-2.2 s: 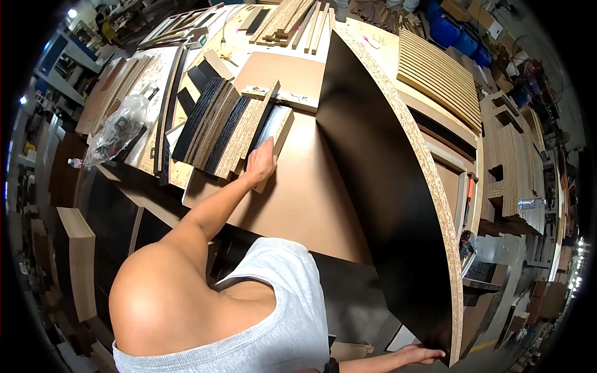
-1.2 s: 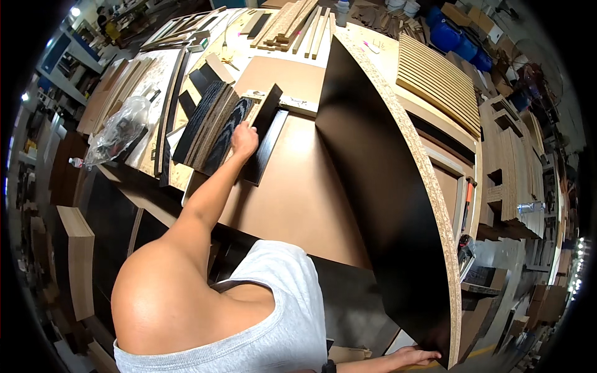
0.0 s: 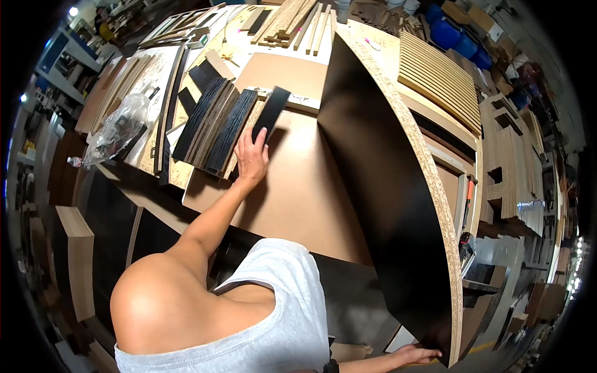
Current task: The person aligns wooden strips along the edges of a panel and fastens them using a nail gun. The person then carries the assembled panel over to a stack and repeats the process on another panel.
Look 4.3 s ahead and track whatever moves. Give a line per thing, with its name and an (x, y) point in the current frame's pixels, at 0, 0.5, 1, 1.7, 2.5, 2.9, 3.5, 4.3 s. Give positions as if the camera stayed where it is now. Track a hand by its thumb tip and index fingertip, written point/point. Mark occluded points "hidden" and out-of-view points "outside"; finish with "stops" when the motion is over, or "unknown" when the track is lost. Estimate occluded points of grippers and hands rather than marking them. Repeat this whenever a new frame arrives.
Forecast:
large black wood-grain panel: hidden (397, 198) (389, 315) outside outside outside (286, 357) (280, 355)
left hand: (265, 147)/(263, 129) (275, 143)/(267, 124) (329, 169)/(335, 184) (390, 225)/(384, 236) (350, 353)/(333, 353) (327, 346)/(313, 338) (319, 323)/(312, 314) (318, 324)/(314, 316)

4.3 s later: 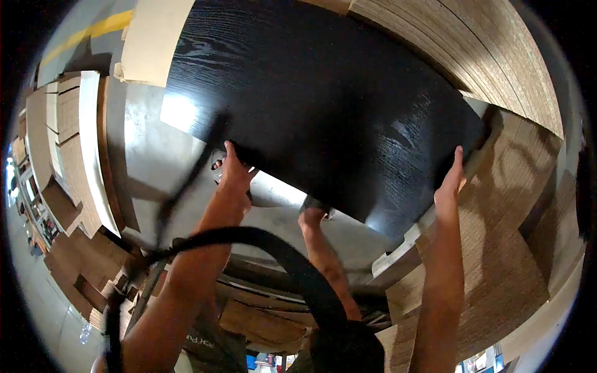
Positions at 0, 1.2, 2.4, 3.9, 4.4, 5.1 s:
large black wood-grain panel: (322, 107) (315, 92) (331, 111) stops
left hand: (226, 143)/(242, 144) (184, 128)/(173, 115) (178, 140)/(157, 123) unknown
right hand: (461, 147)/(450, 158) (389, 198)/(416, 194) (392, 203)/(421, 198) unknown

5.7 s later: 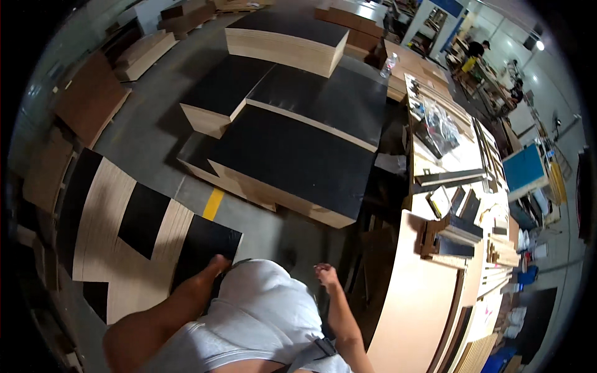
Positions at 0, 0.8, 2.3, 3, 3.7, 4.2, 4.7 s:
large black wood-grain panel: (289, 23) (289, 23) (290, 41) (295, 66) (313, 121) (357, 203) (377, 323)
left hand: (234, 262)/(228, 265) (303, 111)/(298, 106) (300, 62)/(283, 65) (290, 109)/(278, 108) (254, 90)/(264, 93) (278, 142)/(292, 156) (359, 261)/(356, 273)
right hand: (318, 269)/(313, 267) (337, 283)/(335, 285) (341, 214)/(344, 215) (323, 104)/(316, 114) (358, 159)/(354, 165) (360, 307)/(353, 313) outside

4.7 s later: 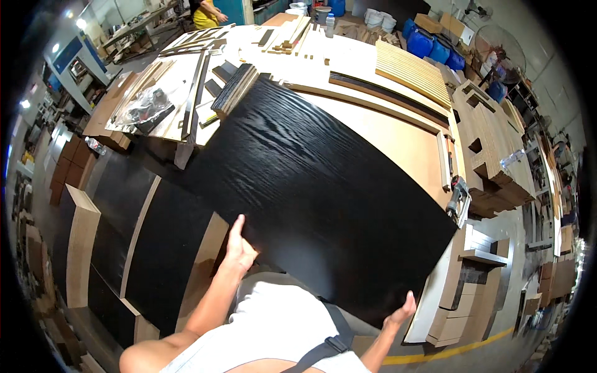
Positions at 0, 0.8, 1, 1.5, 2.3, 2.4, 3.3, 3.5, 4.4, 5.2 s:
large black wood-grain panel: (317, 191) (351, 174) (346, 165) (362, 156) (350, 162) (347, 160) (353, 144) (356, 138) (370, 114) (362, 149)
left hand: (241, 216)/(258, 215) (305, 194)/(315, 197) (309, 191)/(317, 193) (253, 188)/(253, 195) (251, 184)/(250, 184) (252, 185)/(253, 184) (251, 152)/(248, 154) (243, 133)/(243, 133) (268, 84)/(269, 86) (289, 129)/(273, 125)
right hand: (411, 292)/(402, 291) (449, 234)/(442, 235) (445, 208)/(442, 211) (448, 196)/(447, 197) (431, 224)/(427, 231) (432, 223)/(427, 229) (440, 201)/(437, 205) (454, 192)/(451, 198) (467, 153)/(465, 158) (442, 179)/(441, 189)

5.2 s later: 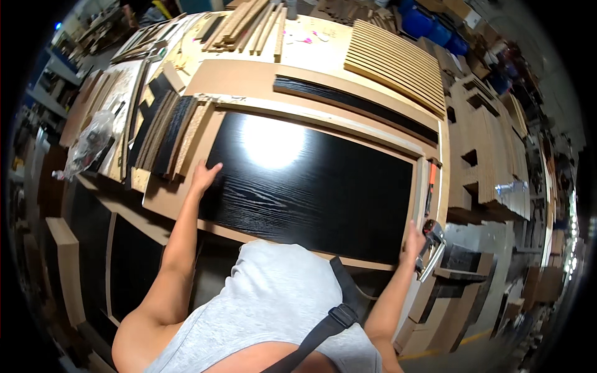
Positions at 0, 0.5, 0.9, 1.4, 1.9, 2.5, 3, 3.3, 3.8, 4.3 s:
long black wooden strip: (359, 101) (359, 101) (359, 101) (359, 101) (359, 101) (356, 106) (356, 100) (344, 103) (315, 155) (316, 169)
left hand: (220, 166)/(206, 158) (229, 177)/(219, 168) (236, 174)/(227, 163) (235, 170)/(224, 164) (245, 165)/(230, 165) (323, 106)/(310, 87) (339, 98)/(336, 85) (329, 104)/(323, 88) (292, 162)/(288, 142) (283, 171)/(285, 158)
right hand: (412, 221)/(408, 233) (395, 241)/(391, 252) (401, 238)/(398, 245) (385, 242)/(379, 246) (387, 232)/(367, 224) (378, 246)/(360, 234) (376, 246)/(358, 233) (374, 240)/(356, 232) (374, 241)/(359, 232) (372, 238)/(370, 237)

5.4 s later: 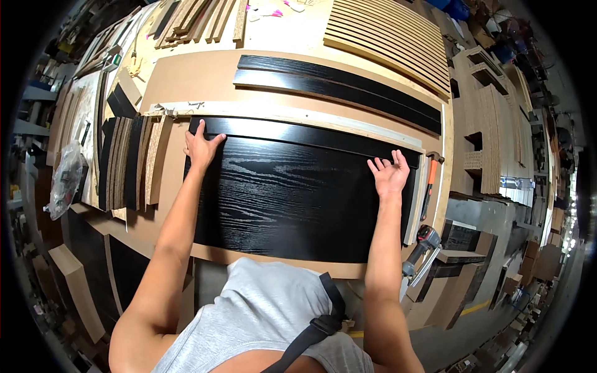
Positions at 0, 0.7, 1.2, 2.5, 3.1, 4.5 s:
long black wooden strip: (306, 136) (304, 130) (304, 130) (262, 128) (271, 129) (303, 134)
pneumatic nail gun: (422, 250) (422, 245) (424, 245) (212, 139) (188, 136) (350, 268)
left hand: (223, 136)/(202, 122) (241, 226)/(218, 209) (231, 231)/(208, 218) (207, 130)/(204, 130) (209, 129)/(206, 130) (289, 186)/(280, 164)
right hand: (397, 150)/(392, 151) (415, 245)/(429, 243) (416, 243)/(424, 244) (247, 159)/(253, 144) (219, 146)/(220, 139) (345, 279)/(347, 274)

